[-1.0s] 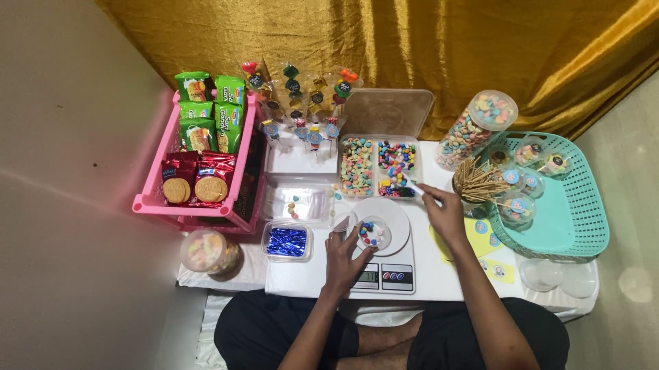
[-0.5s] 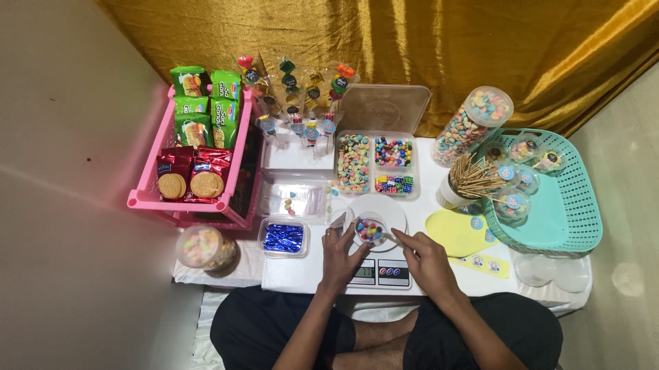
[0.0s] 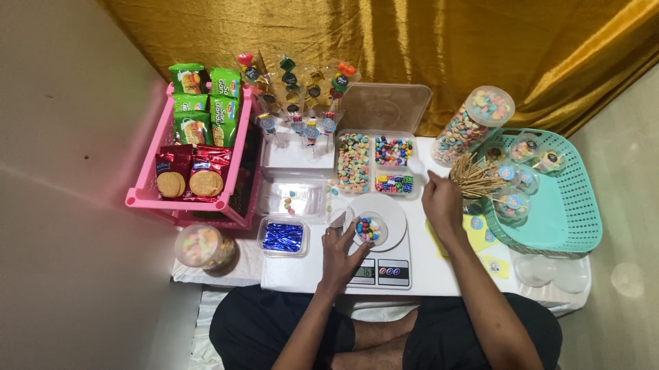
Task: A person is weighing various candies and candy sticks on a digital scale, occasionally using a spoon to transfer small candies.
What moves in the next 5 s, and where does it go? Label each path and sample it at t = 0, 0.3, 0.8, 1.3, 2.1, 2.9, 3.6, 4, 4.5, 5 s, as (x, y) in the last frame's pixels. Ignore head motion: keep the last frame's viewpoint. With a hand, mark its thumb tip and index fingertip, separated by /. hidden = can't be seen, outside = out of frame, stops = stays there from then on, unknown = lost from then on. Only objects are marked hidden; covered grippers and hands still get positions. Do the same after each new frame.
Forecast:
white plastic spoon: (419, 170) (409, 157) (401, 159) (406, 157) (398, 212) (384, 236) (386, 243) (402, 235) (435, 250) (426, 254)
left hand: (375, 245)/(360, 219) (376, 245)/(361, 219) (375, 245)/(362, 218) (375, 244)/(362, 218) (376, 246)/(362, 220) (375, 247)/(361, 221) (374, 248)/(359, 225) (376, 250)/(357, 224) (367, 257)/(341, 221) (347, 271)/(343, 249)
right hand: (432, 182)/(426, 174) (416, 168)/(411, 161) (410, 166)/(404, 159) (416, 166)/(409, 159) (421, 226)/(412, 212) (409, 254)/(397, 242) (409, 251)/(399, 242) (424, 260)/(416, 248) (434, 283)/(441, 267) (417, 285)/(414, 276)

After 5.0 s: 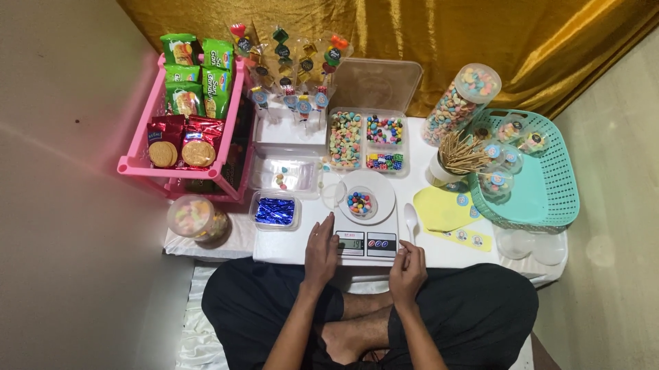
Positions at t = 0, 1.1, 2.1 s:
white plastic spoon: (411, 221) (422, 212) hidden
left hand: (336, 237)/(333, 217) (340, 234)/(335, 216) (365, 215)/(348, 197)
right hand: (402, 250)/(400, 242) (406, 246)/(404, 232) (381, 218)/(373, 207)

